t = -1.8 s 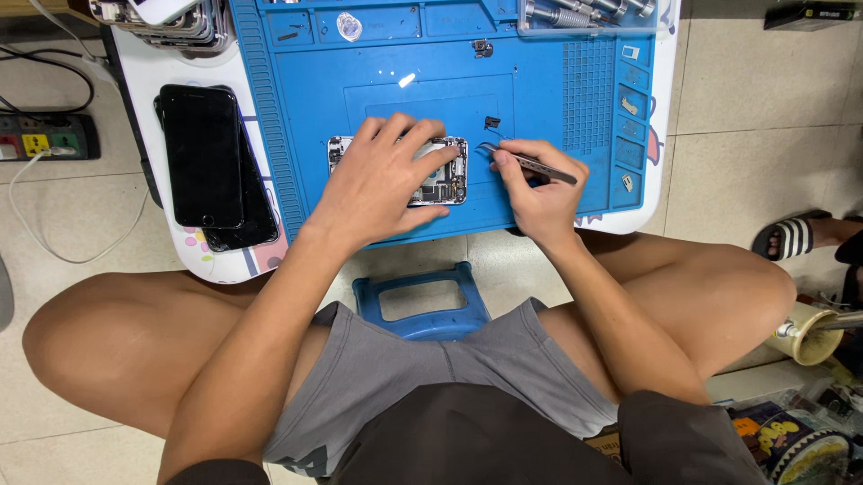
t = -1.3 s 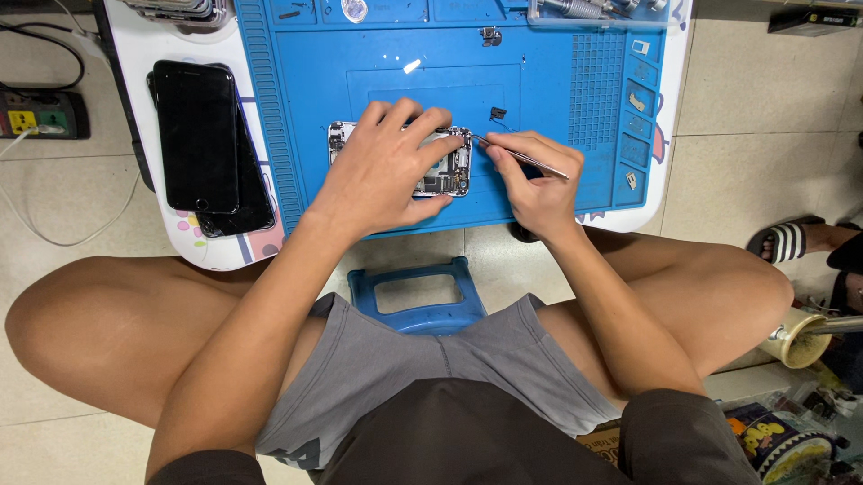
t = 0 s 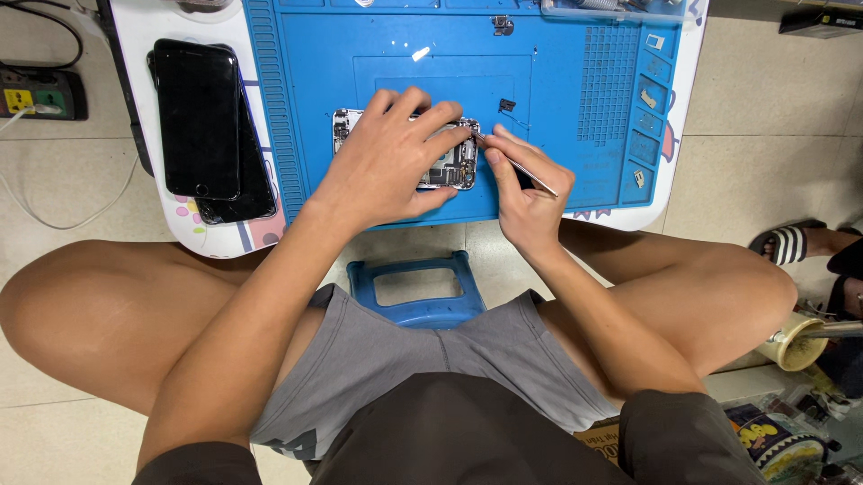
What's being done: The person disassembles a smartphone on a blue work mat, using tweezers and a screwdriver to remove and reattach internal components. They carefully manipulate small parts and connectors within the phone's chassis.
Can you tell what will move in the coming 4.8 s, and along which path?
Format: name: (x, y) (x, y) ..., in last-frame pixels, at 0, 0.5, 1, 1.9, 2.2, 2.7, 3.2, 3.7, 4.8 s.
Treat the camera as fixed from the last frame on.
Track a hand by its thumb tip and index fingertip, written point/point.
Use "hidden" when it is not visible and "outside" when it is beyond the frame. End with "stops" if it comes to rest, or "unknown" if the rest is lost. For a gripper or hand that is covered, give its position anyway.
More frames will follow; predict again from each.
curved metal tweezers: (518, 164) (526, 155) (532, 144) (506, 153) stops
right hand: (492, 149)/(488, 138) (497, 143)/(494, 131) (509, 161)/(513, 119) (485, 139)/(483, 140) stops

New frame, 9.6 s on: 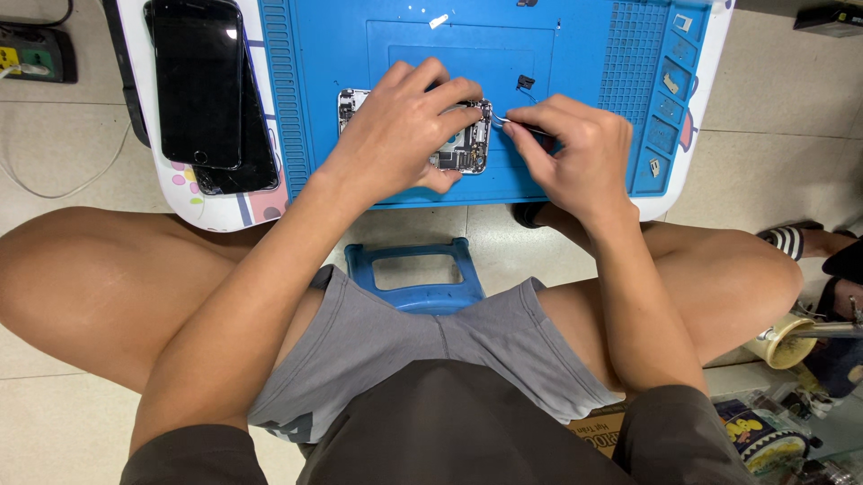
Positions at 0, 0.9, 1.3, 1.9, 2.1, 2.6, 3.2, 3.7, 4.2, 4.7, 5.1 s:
opened smartphone chassis: (414, 131) (413, 132) (415, 134) (418, 155) (420, 160) (427, 184) (460, 160) stops
curved metal tweezers: (534, 131) (524, 137) (548, 115) (519, 128) (518, 130) (506, 146) (514, 129) (511, 131) stops
left hand: (455, 171)/(475, 108) (457, 171)/(474, 109) (456, 175)/(475, 107) (467, 177)/(464, 118) (468, 178)/(463, 120) (461, 155)/(453, 88) (485, 110)/(466, 81) (482, 109)/(465, 82) stops
right hand: (509, 118)/(509, 118) (505, 119)/(505, 119) (521, 121)/(535, 92) (506, 118)/(497, 108) (504, 121)/(496, 113) (490, 135)/(486, 125) (498, 114)/(499, 103) (494, 115)/(494, 105) stops

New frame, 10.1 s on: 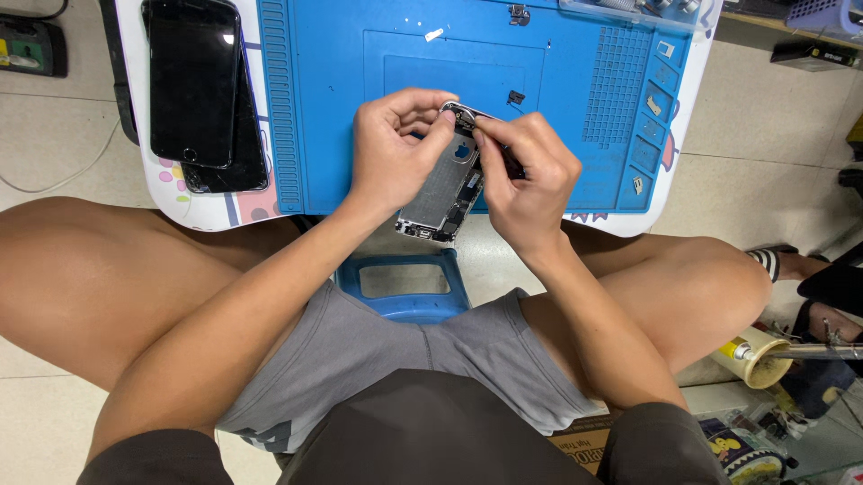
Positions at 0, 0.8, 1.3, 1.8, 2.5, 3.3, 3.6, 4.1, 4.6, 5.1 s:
curved metal tweezers: (500, 147) (494, 147) (515, 139) (502, 140) (503, 140) (495, 143) (494, 143) (509, 145) (495, 151) (528, 139)
right hand: (481, 128)/(476, 121) (476, 127)/(475, 117) (494, 117)/(490, 106) (478, 122)/(476, 112) (481, 123)/(479, 113) (478, 126)/(473, 121) (479, 124)/(474, 122) (488, 121)/(483, 119) (478, 132)/(474, 130) (507, 117)/(506, 114)

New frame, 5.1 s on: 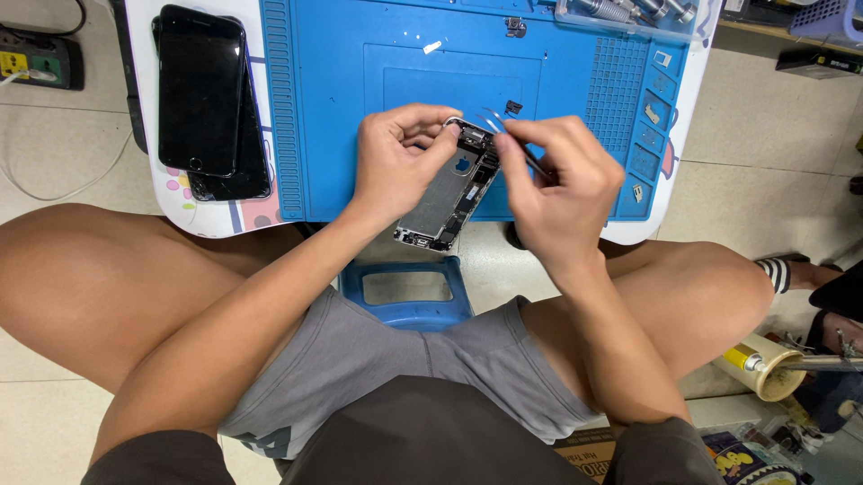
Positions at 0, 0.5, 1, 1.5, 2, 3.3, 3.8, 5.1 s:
opened smartphone chassis: (448, 185) (453, 184) (479, 227) (469, 270) (442, 174) (457, 165) (475, 166) (473, 167)
curved metal tweezers: (523, 150) (608, 107) (598, 134) (598, 134) hidden hidden hidden hidden
small black phone component with thin cable: (514, 106) (514, 106) (514, 106) (514, 106) (514, 106) (518, 87) (529, 95) (513, 94)
left hand: (457, 130)/(461, 115) (458, 137)/(460, 112) (469, 153)/(473, 122) (483, 187)/(500, 156) (418, 116)/(414, 89) (451, 127)/(451, 95) (475, 136)/(496, 98) (475, 148)/(486, 97)
right hand: (503, 128)/(501, 125) (605, 101)/(603, 84) (566, 166)/(557, 126) (539, 250)/(554, 190) (589, 84)/(579, 70) (537, 95)/(533, 90) (547, 104)/(542, 98) (525, 94)/(525, 99)

